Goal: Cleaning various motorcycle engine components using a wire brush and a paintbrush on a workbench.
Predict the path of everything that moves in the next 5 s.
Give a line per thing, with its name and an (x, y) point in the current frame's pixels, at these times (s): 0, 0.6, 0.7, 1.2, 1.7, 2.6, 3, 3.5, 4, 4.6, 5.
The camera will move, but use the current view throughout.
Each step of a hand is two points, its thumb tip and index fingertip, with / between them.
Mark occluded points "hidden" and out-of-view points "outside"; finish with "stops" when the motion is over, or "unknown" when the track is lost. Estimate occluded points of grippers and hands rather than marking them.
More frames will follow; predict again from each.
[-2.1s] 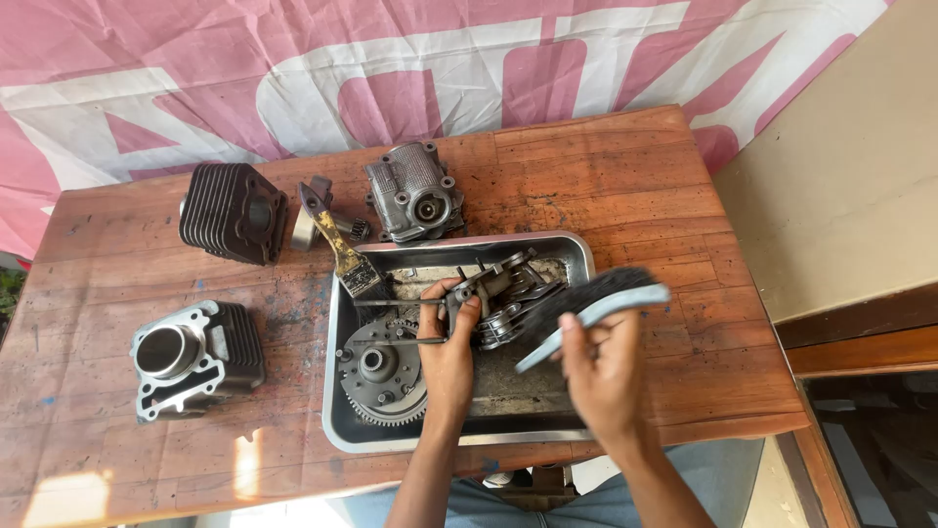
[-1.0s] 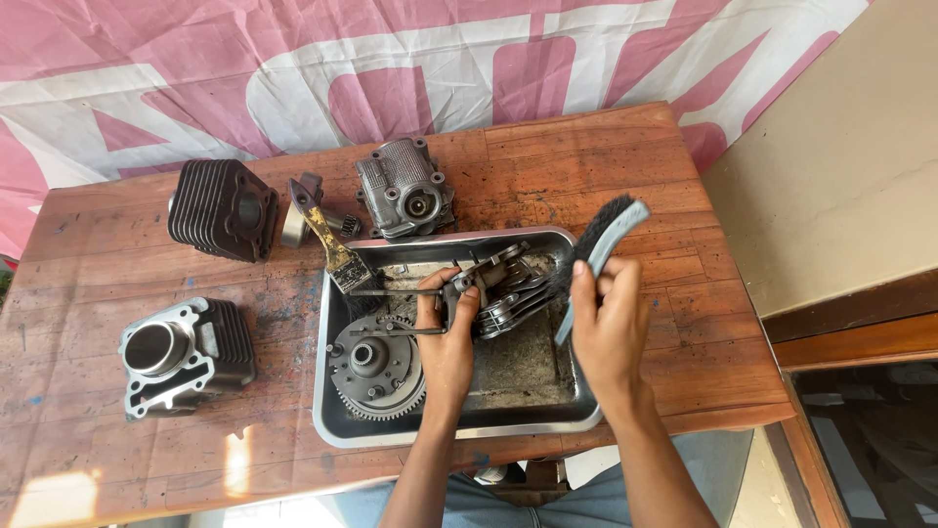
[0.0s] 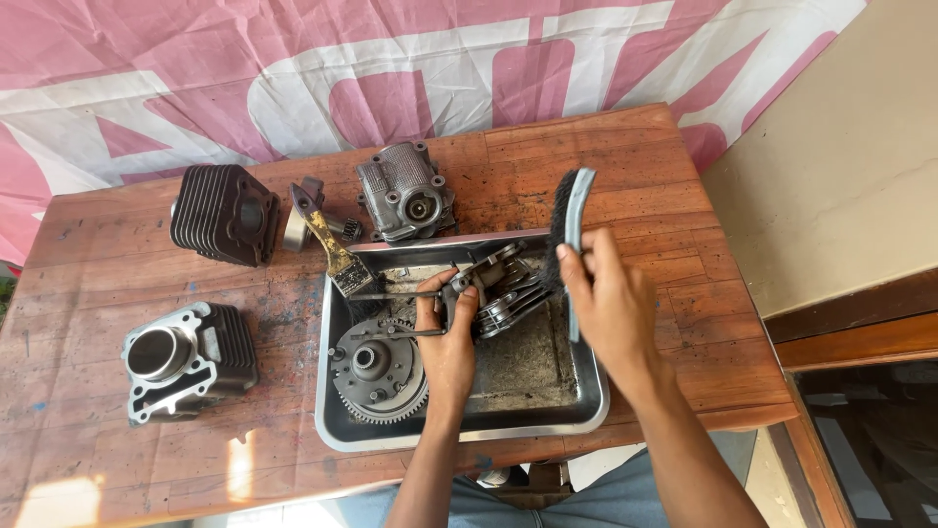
curved wire brush with light blue handle: (570, 235) (582, 241) (590, 242) (573, 295) (581, 297) (576, 259) (593, 250) (596, 246) (561, 277) (578, 259) (579, 259)
left hand: (476, 293)/(460, 276) (460, 291)/(444, 277) (460, 291)/(443, 279) (462, 291)/(449, 277) (477, 295)/(436, 268) (472, 298)/(419, 278) (477, 289)/(444, 261) (469, 292)/(437, 260) (523, 308)/(428, 264) (488, 310)/(410, 293) (481, 324)/(414, 312)
right hand: (564, 247)/(567, 249) (565, 257)/(575, 258) (567, 260)/(575, 262) (538, 305)/(554, 297) (543, 323)/(563, 296) (549, 289)/(558, 265) (561, 284)/(577, 248) (560, 291)/(581, 257) (533, 314)/(551, 279) (547, 302)/(564, 267) (547, 306)/(568, 269)

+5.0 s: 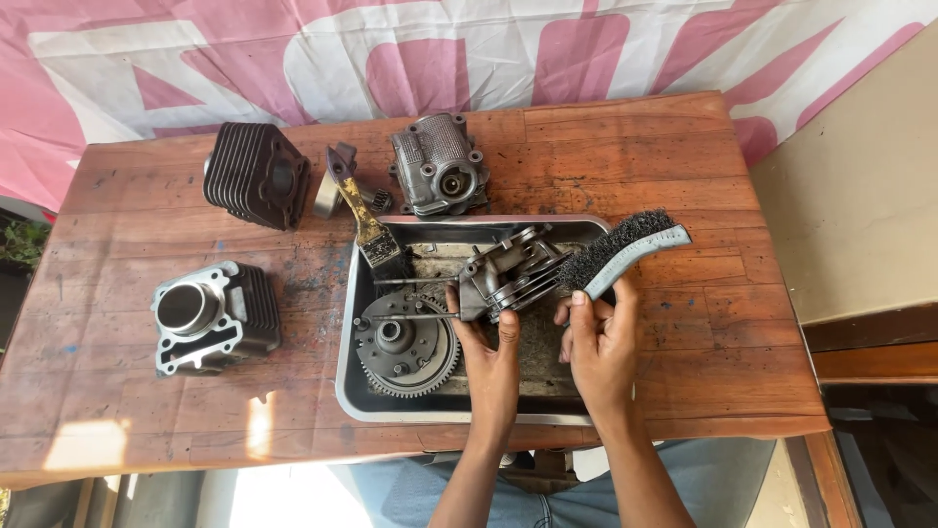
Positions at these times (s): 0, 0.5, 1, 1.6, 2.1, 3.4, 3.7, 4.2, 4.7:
curved wire brush with light blue handle: (620, 252) (622, 266) (631, 259) (622, 255) (621, 256) (588, 273) (616, 251) (616, 251) (643, 241)
left hand: (511, 312)/(441, 293) (527, 302)/(454, 290) (523, 305)/(463, 289) (520, 305)/(468, 290) (521, 308)/(473, 291) (532, 309)/(502, 274) (528, 307)/(503, 283) stops
right hand: (582, 299)/(606, 262) (581, 305)/(606, 271) (591, 296)/(610, 268) (585, 297)/(600, 266) (581, 299)/(596, 268) (554, 307)/(570, 275) (576, 293)/(594, 262) (576, 296)/(594, 258) (598, 285)/(630, 248)

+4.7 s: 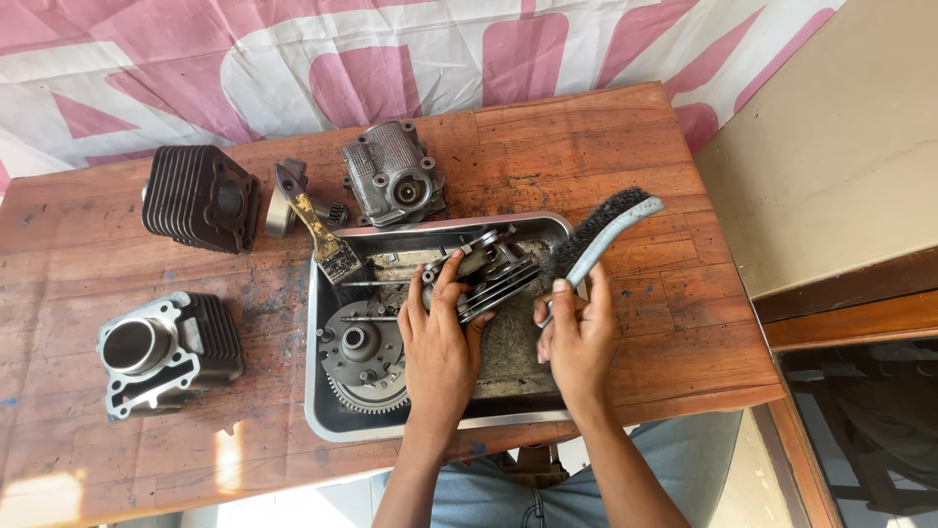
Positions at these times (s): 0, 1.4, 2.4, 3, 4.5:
curved wire brush with light blue handle: (596, 238) (557, 255) (560, 239) (564, 230) (496, 260)
right hand: (557, 285)/(585, 245) (539, 303)/(555, 258) (541, 294)/(561, 250) (541, 285)/(555, 245) (501, 317)/(511, 269)

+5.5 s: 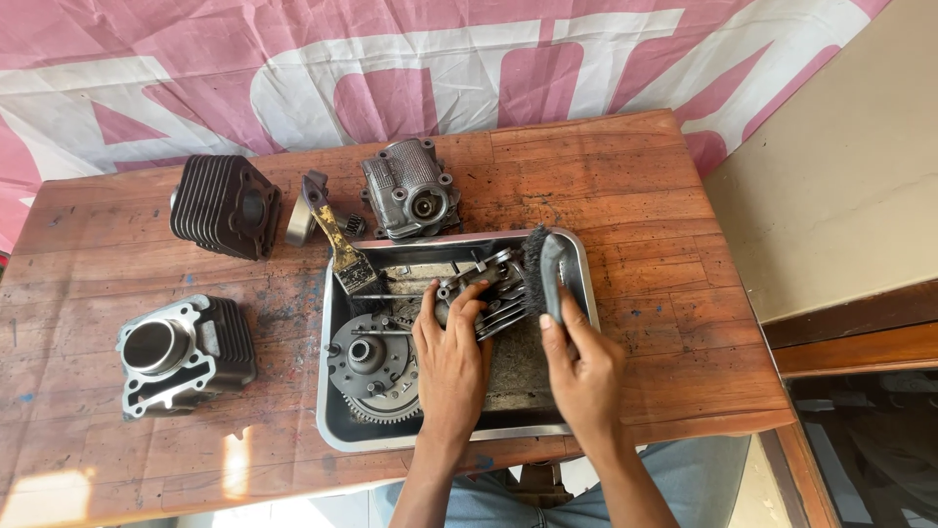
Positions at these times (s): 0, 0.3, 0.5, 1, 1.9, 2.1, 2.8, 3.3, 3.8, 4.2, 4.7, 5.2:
curved wire brush with light blue handle: (544, 271) (532, 279) (580, 254) (558, 268) (541, 293) (580, 276) (586, 273) (563, 287) (586, 271) (575, 278) (570, 276) (568, 297)
right hand: (544, 317)/(551, 282) (536, 324)/(540, 288) (566, 306)/(577, 269) (553, 313)/(561, 273) (536, 335)/(545, 293) (557, 321)/(577, 278) (565, 322)/(584, 280) (543, 334)/(557, 288) (567, 322)/(582, 278) (554, 325)/(571, 284) (544, 322)/(553, 323) (533, 331)/(538, 331)

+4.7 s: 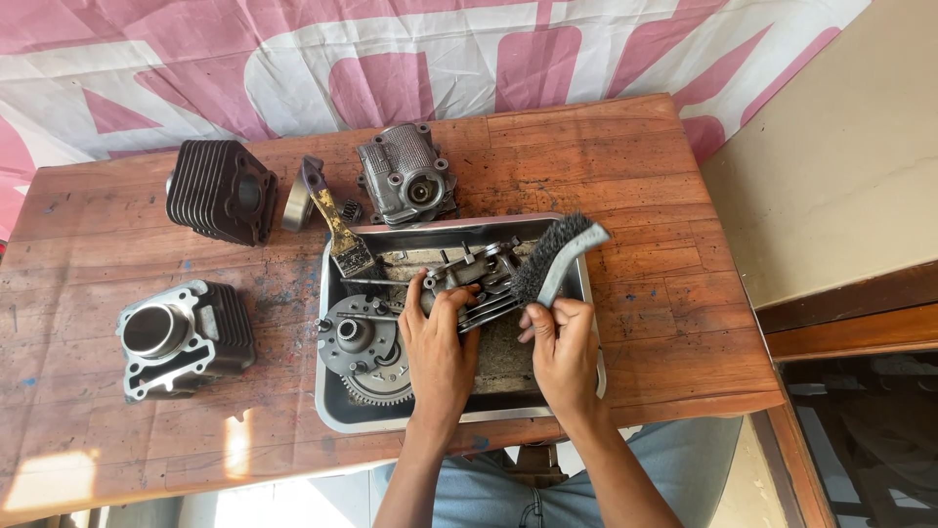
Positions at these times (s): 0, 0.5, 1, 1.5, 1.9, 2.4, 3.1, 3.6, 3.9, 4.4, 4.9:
curved wire brush with light blue handle: (560, 258) (557, 279) (561, 266) (549, 269) (544, 276) (576, 258) (536, 277) (552, 259) (546, 258) (524, 275) (542, 264)
right hand: (534, 304)/(543, 305) (523, 312)/(528, 313) (529, 306)/(530, 305) (517, 313)/(520, 311) (514, 320)/(523, 320) (544, 303)/(544, 300) (515, 317)/(521, 315) (520, 311)/(525, 304) (522, 311)/(525, 300) (509, 326)/(511, 318) (516, 317)/(520, 315)

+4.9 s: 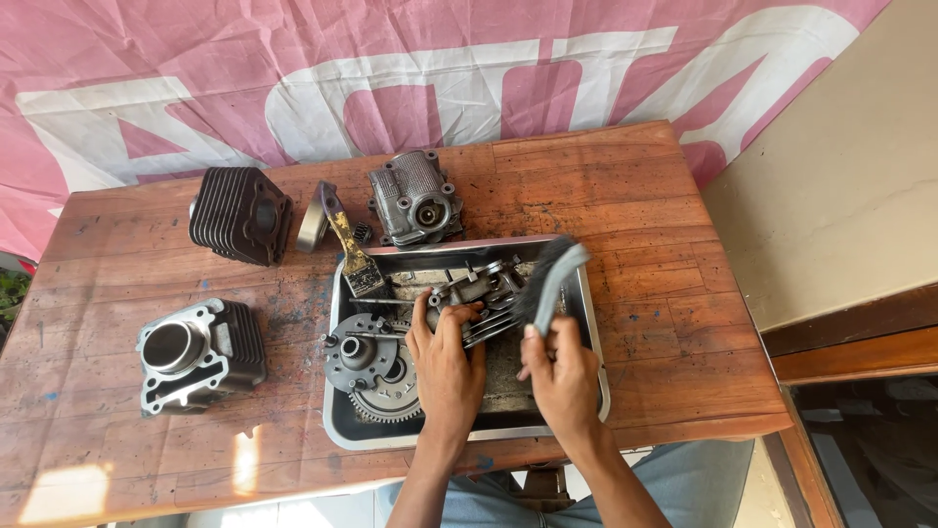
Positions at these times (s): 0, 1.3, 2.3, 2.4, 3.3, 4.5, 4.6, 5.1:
curved wire brush with light blue handle: (550, 282) (565, 269) (558, 279) (577, 267) (560, 275) (564, 285) (544, 292) (570, 289)
right hand: (524, 333)/(528, 331) (543, 322)/(544, 318) (536, 331)/(539, 331) (550, 323)/(551, 320) (534, 332)/(535, 330) (532, 341)/(534, 345) (521, 349)/(527, 353) (537, 342)/(543, 345)

